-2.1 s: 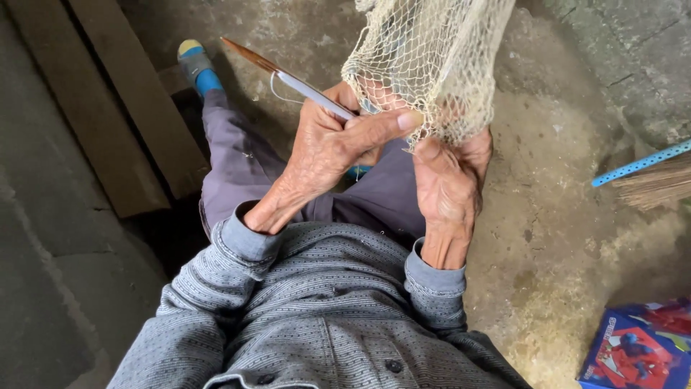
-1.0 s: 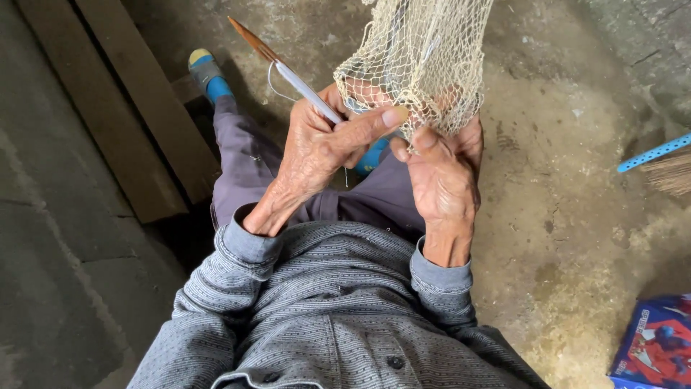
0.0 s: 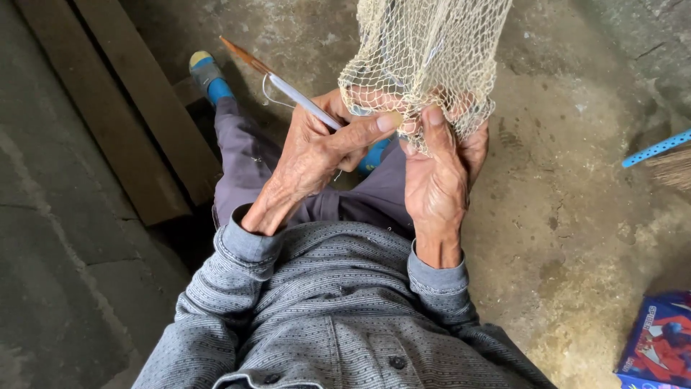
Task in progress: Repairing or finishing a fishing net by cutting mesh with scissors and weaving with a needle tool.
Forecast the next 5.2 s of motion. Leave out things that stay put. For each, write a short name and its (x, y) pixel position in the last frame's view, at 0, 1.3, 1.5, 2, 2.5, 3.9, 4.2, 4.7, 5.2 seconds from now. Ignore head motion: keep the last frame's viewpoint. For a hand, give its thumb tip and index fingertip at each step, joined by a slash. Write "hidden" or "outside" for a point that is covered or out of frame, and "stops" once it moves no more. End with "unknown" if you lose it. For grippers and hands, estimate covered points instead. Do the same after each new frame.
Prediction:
cream fishing net: (426, 59) (426, 56) (423, 56) (428, 57) (448, 62) (444, 54) (449, 53) (418, 54) (436, 61)
orange netting needle with white twine: (284, 86) (292, 76) (286, 71) (323, 79) (353, 143) (380, 76) (360, 56) (315, 57) (315, 67)
left hand: (393, 120)/(366, 140) (400, 111)/(342, 146) (393, 108)/(336, 142) (297, 101)/(323, 115) (338, 169)/(352, 154) (404, 102)/(410, 97) (404, 104)/(404, 88) (375, 103)/(372, 98) (362, 111)/(367, 103)
right hand: (429, 117)/(467, 82) (420, 124)/(452, 81) (421, 122)/(450, 82) (426, 119)/(447, 102) (437, 114)/(461, 97) (446, 112)/(453, 112) (451, 118)/(455, 125) (411, 133)/(433, 108) (445, 120)/(486, 102)

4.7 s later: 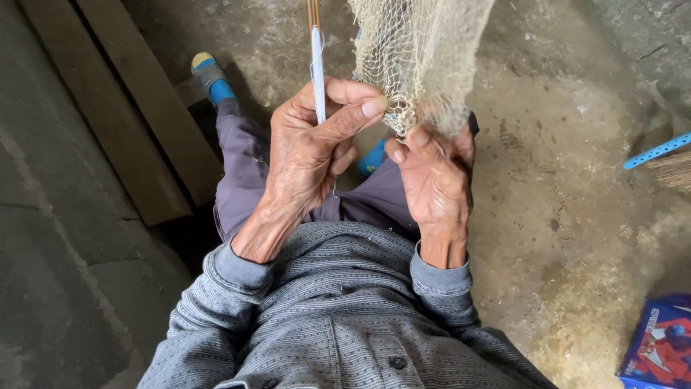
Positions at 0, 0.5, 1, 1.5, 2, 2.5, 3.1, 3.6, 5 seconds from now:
cream fishing net: (419, 56) (437, 63) (425, 65) (428, 68) (426, 65) (421, 64) (443, 68) (435, 68) (447, 80)
orange netting needle with white twine: (317, 59) (317, 69) (317, 71) (317, 77) (316, 77) (333, 104) (431, 108) (423, 132) (398, 64)
left hand: (377, 105)/(374, 99) (364, 113)/(369, 105) (384, 122)/(372, 104) (382, 135)/(368, 125) (374, 123)/(364, 115) (359, 112)/(354, 88) (378, 103)/(391, 114) (406, 134)/(434, 116) (391, 92)/(381, 101)
right hand: (412, 135)/(434, 110) (446, 122)/(487, 104) (434, 120)/(440, 108) (412, 135)/(471, 86) (413, 130)/(435, 101) (407, 129)/(427, 102) (425, 119)/(441, 98) (425, 125)/(444, 114) (397, 136)/(447, 88)

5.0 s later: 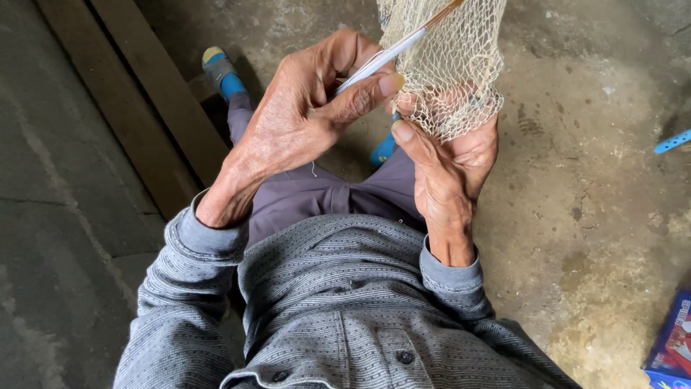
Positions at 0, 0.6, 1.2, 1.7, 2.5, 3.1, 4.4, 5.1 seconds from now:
orange netting needle with white twine: (397, 48) (393, 47) (383, 51) (410, 57) (391, 44) (391, 45) (346, 131) (343, 131)
left hand: (391, 79)/(380, 89) (391, 79)/(375, 93) (391, 90)/(386, 90) (398, 88)/(394, 88) (360, 94)/(379, 91) (385, 88)/(381, 91) (336, 144)/(342, 124) (333, 145)/(339, 124)
right hand: (400, 125)/(453, 71) (404, 125)/(453, 72) (407, 127)/(456, 76) (406, 122)/(454, 74) (406, 124)/(448, 84) (411, 126)/(444, 91) (414, 125)/(459, 82) (410, 124)/(458, 90)

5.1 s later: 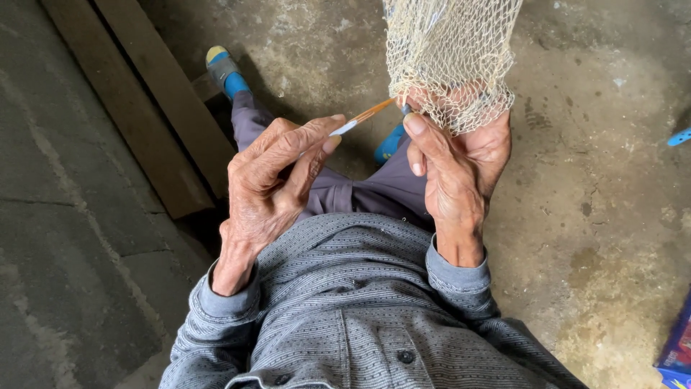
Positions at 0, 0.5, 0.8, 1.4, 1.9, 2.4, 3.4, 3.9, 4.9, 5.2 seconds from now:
cream fishing net: (451, 59) (446, 58) (445, 56) (445, 55) (450, 55) (445, 56) (441, 58) (448, 55) (461, 43) (470, 52)
orange netting needle with white twine: (343, 129) (349, 129) (342, 125) (338, 129) (345, 125) (347, 124) (359, 112) (353, 125) (463, 79) (468, 36)
left hand: (333, 143)/(339, 121) (336, 144)/(342, 121) (327, 139)/(332, 116) (324, 141)/(328, 122) (333, 139)/(336, 118) (335, 135)/(338, 113) (341, 121)/(351, 108) (341, 133)/(345, 117) (405, 72)/(407, 71) (443, 56)/(437, 50)
right hand: (411, 120)/(460, 85) (410, 120)/(457, 81) (410, 121)/(455, 80) (411, 119)/(453, 84) (413, 117)/(463, 72) (415, 123)/(449, 83) (421, 125)/(446, 101) (443, 96)/(476, 75) (416, 129)/(462, 82) (428, 133)/(461, 93)

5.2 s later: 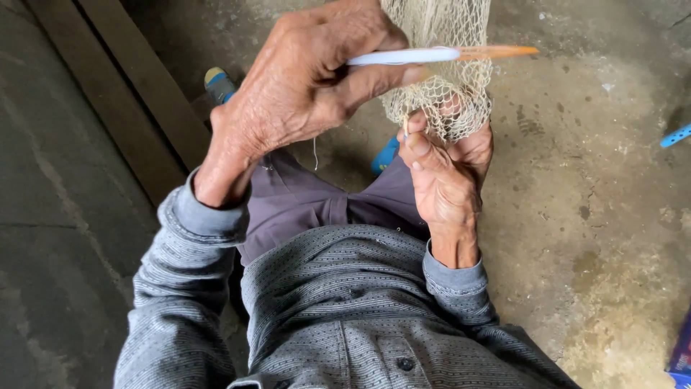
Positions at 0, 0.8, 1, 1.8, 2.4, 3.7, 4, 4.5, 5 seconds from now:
cream fishing net: (445, 67) (430, 46) (429, 48) (427, 53) (421, 50) (430, 54) (434, 56) (437, 57) (438, 62)
orange netting needle with white twine: (437, 54) (369, 135) (353, 148) (376, 142) (431, 118) (322, 144) (332, 153) (335, 157) (323, 156)
left hand: (415, 73)/(412, 67) (345, 149)/(357, 130) (335, 160)/(345, 148) (359, 144)/(356, 154) (386, 119)/(378, 108) (357, 134)/(357, 133) (388, 145)/(396, 130) (389, 156)/(386, 162) (385, 162)/(383, 159)
right hand: (413, 143)/(443, 104) (425, 128)/(445, 102) (426, 136)/(448, 103) (430, 137)/(442, 110) (410, 141)/(443, 106) (432, 131)/(444, 111) (433, 128)/(442, 111) (440, 131)/(445, 116) (441, 132)/(448, 119)

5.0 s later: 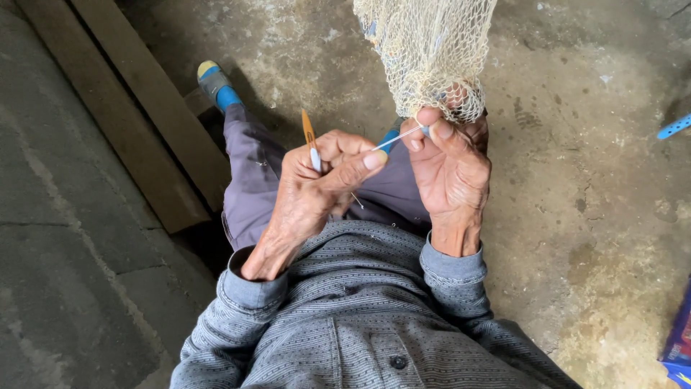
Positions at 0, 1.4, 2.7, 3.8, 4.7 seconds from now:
cream fishing net: (432, 56) (440, 56) (356, 38) (372, 33) (374, 36)
orange netting needle with white twine: (314, 155) (292, 173) (302, 178) (324, 256) (373, 294)
left hand: (378, 160)/(376, 156) (368, 161)/(371, 155) (365, 172)/(376, 158) (364, 250)/(312, 171) (381, 311)/(398, 297)
right hand: (436, 129)/(442, 115) (415, 115)/(491, 91) (391, 137)/(372, 145) (389, 105)/(377, 112) (389, 85)/(377, 94)

